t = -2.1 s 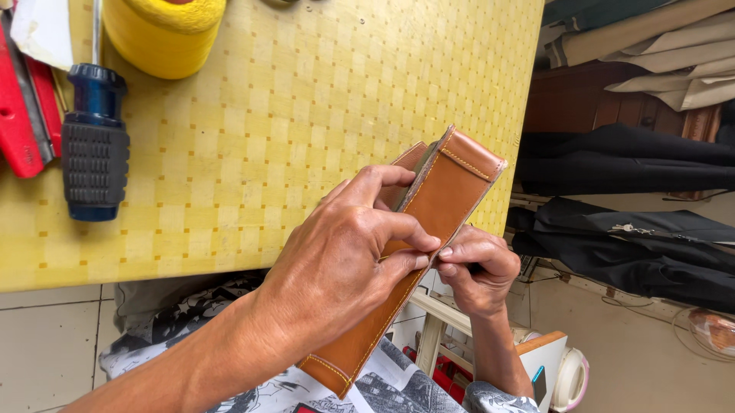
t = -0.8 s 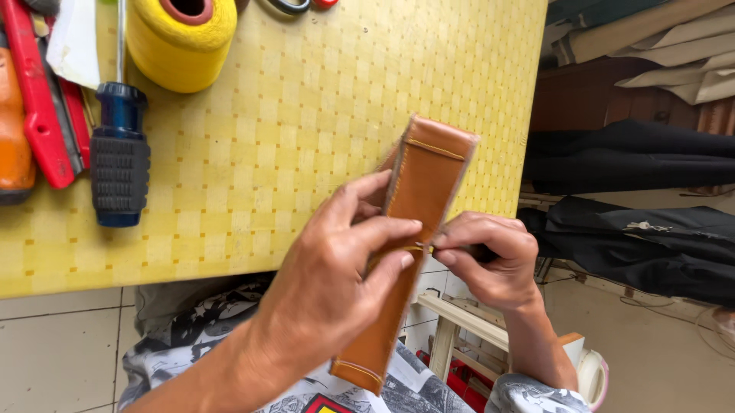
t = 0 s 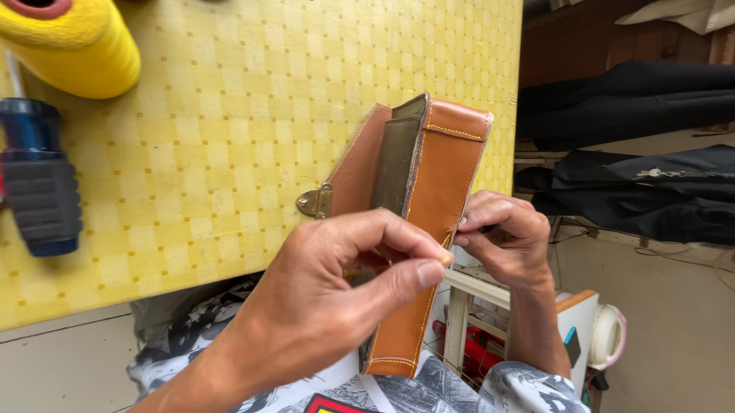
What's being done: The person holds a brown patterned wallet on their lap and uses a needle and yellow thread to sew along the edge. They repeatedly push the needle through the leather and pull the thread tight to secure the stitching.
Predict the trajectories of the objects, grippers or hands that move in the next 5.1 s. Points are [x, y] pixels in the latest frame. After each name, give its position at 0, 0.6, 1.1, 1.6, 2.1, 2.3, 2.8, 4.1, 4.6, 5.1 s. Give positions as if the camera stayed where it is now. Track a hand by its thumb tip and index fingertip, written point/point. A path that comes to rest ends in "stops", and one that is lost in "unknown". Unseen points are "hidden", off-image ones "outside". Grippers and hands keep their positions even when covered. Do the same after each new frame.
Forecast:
brown patterned leather wallet: [418, 229] [349, 219] [336, 219] [342, 217] [338, 211] [339, 209] [345, 207] stops
sewing awl needle with dark handle: [487, 232] [354, 206] [323, 203] [338, 207] [362, 176] [359, 170] [501, 229] [437, 208] [495, 258] [362, 210]
yellow thread strand: [448, 243] [299, 220] [274, 204] [286, 209] [327, 172] [325, 168] [310, 189] stops
left hand: [440, 276]/[444, 275] [291, 223]/[301, 201] [268, 230]/[276, 212] [275, 220]/[289, 217] [274, 213]/[290, 205] [271, 206]/[285, 198] [248, 197]/[255, 190] [253, 202]/[259, 194] [258, 204]/[265, 196] [262, 202]/[267, 193]
right hand: [457, 244]/[462, 234] [347, 224]/[353, 214] [305, 217]/[316, 205] [306, 213]/[345, 213] [355, 177]/[350, 192] [366, 169]/[357, 182] [483, 244]/[494, 213] [416, 222]/[424, 204] [477, 264]/[480, 252] [352, 225]/[356, 213]

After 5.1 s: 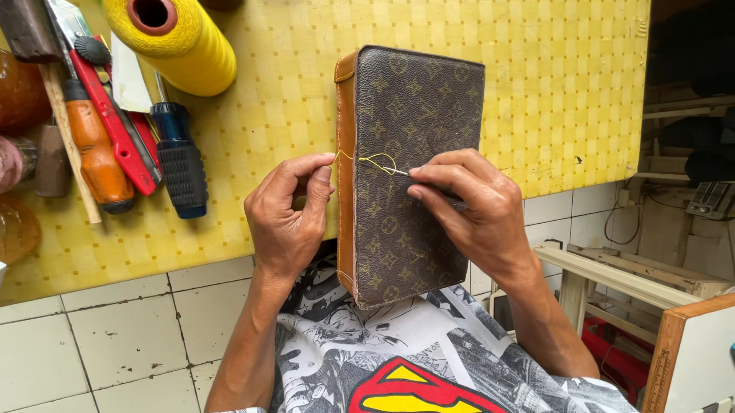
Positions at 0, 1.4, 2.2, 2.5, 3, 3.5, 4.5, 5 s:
sewing awl needle with dark handle: [423, 179] hidden [404, 172] [430, 178] [443, 152] [429, 154] [676, 164] [390, 165]
yellow thread strand: [372, 161] [372, 166] [369, 159] [358, 162] [340, 163] [327, 161] [486, 175] [486, 175]
left hand: [327, 175]/[331, 167] [308, 178]/[314, 174] [348, 173]/[352, 156] [333, 181]/[340, 177] [320, 166]/[321, 156] [337, 160]/[331, 179] [281, 253]/[275, 244] [351, 172]/[355, 132]

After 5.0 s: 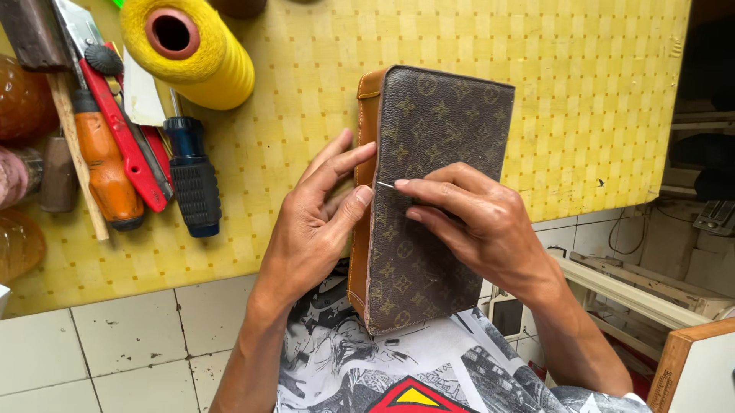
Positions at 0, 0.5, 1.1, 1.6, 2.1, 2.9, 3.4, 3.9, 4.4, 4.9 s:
brown patterned leather wallet: [431, 197] [428, 192] [426, 223] [503, 231] [504, 226] [492, 229] [485, 231] [485, 233] [438, 238] [419, 220]
sewing awl needle with dark handle: [411, 194] [411, 189] [498, 232] [589, 223] [599, 206] [584, 202] [550, 198] [567, 210] [501, 208] [417, 212]
yellow thread strand: [508, 203] [508, 203] [508, 203] [508, 203] [508, 203] [508, 203] [508, 203] [508, 203] [428, 208] [353, 212]
left hand: [370, 199]/[375, 156] [370, 200]/[375, 160] [414, 232]/[420, 185] [542, 238]/[551, 198] [549, 225]/[556, 199] [526, 228]/[535, 207] [509, 221]/[521, 209] [508, 225]/[520, 216] [434, 230]/[437, 215] [308, 257]/[309, 265]
right hand: [414, 220]/[400, 191] [416, 213]/[403, 188] [468, 241]/[457, 217] [562, 236]/[562, 216] [565, 216]/[569, 209] [557, 216]/[558, 205] [552, 211]/[551, 206] [550, 220]/[548, 212] [468, 222]/[476, 214] [395, 229]/[403, 221]

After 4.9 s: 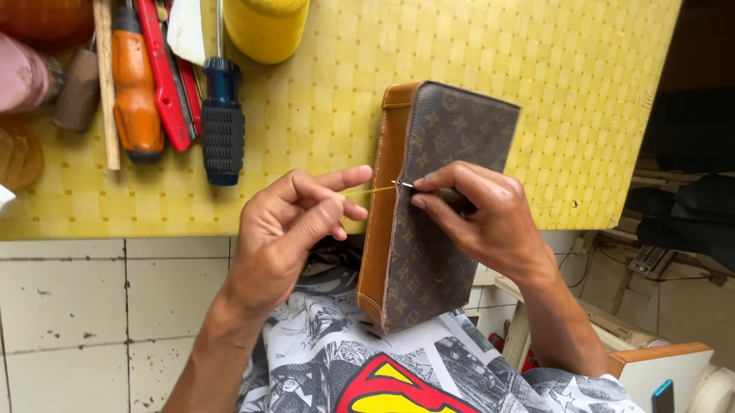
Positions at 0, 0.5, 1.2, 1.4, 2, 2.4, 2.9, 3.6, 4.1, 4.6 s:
sewing awl needle with dark handle: [439, 194] [425, 187] [416, 191] [427, 191] [450, 173] [467, 166] [496, 194] [457, 197] [591, 258] [642, 389]
yellow thread strand: [370, 190] [385, 178] [371, 187] [371, 187] [397, 168] [404, 157] [393, 176] [395, 175] [402, 161] [409, 147]
left hand: [341, 214]/[341, 222] [390, 191]/[398, 183] [383, 204]/[390, 190] [380, 203]/[391, 193] [384, 195]/[396, 190] [371, 178]/[384, 172] [358, 171]/[370, 165] [367, 174]/[376, 168] [365, 175]/[374, 165] [372, 180]/[378, 169]
right hand: [416, 207]/[424, 201] [415, 197]/[426, 190] [414, 200]/[419, 190] [415, 204]/[423, 187] [420, 186]/[445, 188] [461, 164]/[452, 173] [479, 197]/[478, 188] [439, 199]/[443, 193] [635, 245]/[621, 244] [680, 398]/[672, 389]

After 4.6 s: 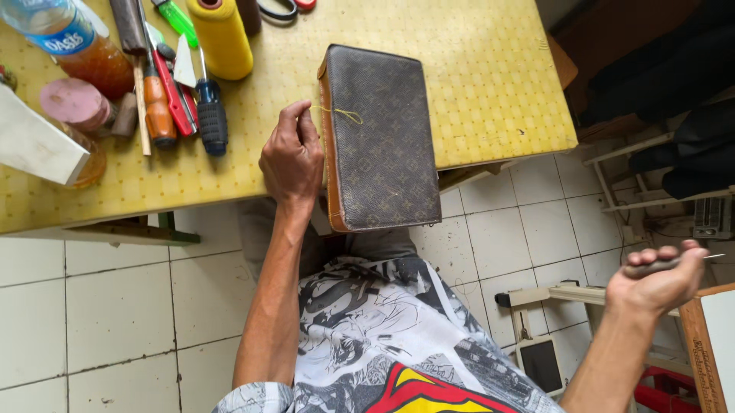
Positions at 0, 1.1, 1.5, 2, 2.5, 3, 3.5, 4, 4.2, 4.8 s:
brown patterned leather wallet: [379, 138] [379, 138] [379, 138] [379, 138] [371, 126] [366, 113] [359, 108] [354, 98] [353, 93] [371, 107]
sewing awl needle with dark handle: [660, 265] [388, 119] [395, 115] [389, 106] [371, 109] [373, 107] [374, 100] [367, 100] [364, 95] [577, 205]
yellow thread strand: [343, 114] [343, 133] [345, 124] [328, 119] [342, 111] [315, 96] [328, 114] [327, 118] [326, 112] [279, 114]
left hand: [308, 120]/[309, 112] [317, 133]/[317, 121] [320, 129]/[318, 118] [285, 127]/[289, 120] [325, 116]/[322, 102] [279, 96]/[295, 110] [325, 115]/[324, 113] [316, 115]/[314, 127] [315, 110]/[313, 123] [294, 133]/[292, 117]
right hand: [697, 254]/[685, 249] [363, 126]/[370, 119] [374, 119]/[378, 118] [364, 113]/[368, 108] [350, 113]/[355, 112] [364, 114]/[356, 108] [350, 100]/[352, 94] [345, 101]/[347, 98] [342, 96]/[344, 93] [554, 202]/[577, 201]

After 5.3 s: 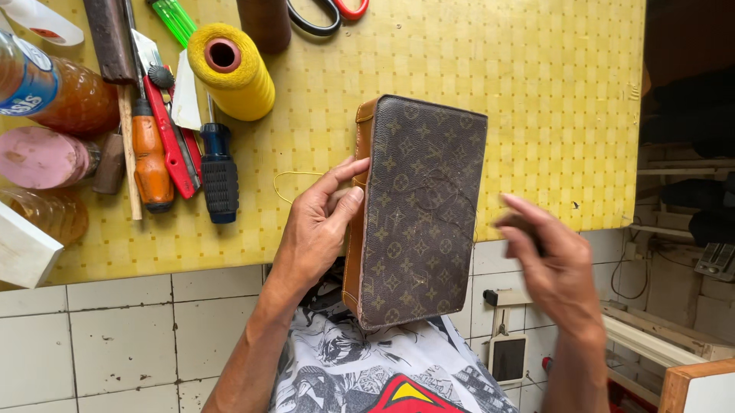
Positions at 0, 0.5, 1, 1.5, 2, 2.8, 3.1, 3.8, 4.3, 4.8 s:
brown patterned leather wallet: [416, 211] [409, 205] [405, 203] [385, 225] [450, 207] [443, 210] [439, 210] [433, 207] [438, 210] [426, 211]
sewing awl needle with dark handle: [519, 227] [397, 189] [392, 191] [456, 217] [546, 201] [529, 188] [522, 180] [511, 184] [516, 190] [501, 192]
left hand: [359, 198]/[372, 170] [364, 198]/[373, 167] [364, 200]/[371, 169] [386, 218]/[382, 170] [479, 196]/[483, 160] [470, 192]/[476, 171] [466, 192]/[471, 174] [457, 188]/[462, 171] [455, 192]/[459, 173] [442, 190]/[450, 171]
right hand: [508, 243]/[509, 207] [405, 211]/[390, 190] [402, 212]/[388, 190] [432, 222]/[418, 202] [512, 211]/[507, 189] [498, 198]/[496, 192] [498, 196]/[491, 189] [486, 192]/[486, 190] [496, 201]/[493, 197] [489, 207]/[484, 197]

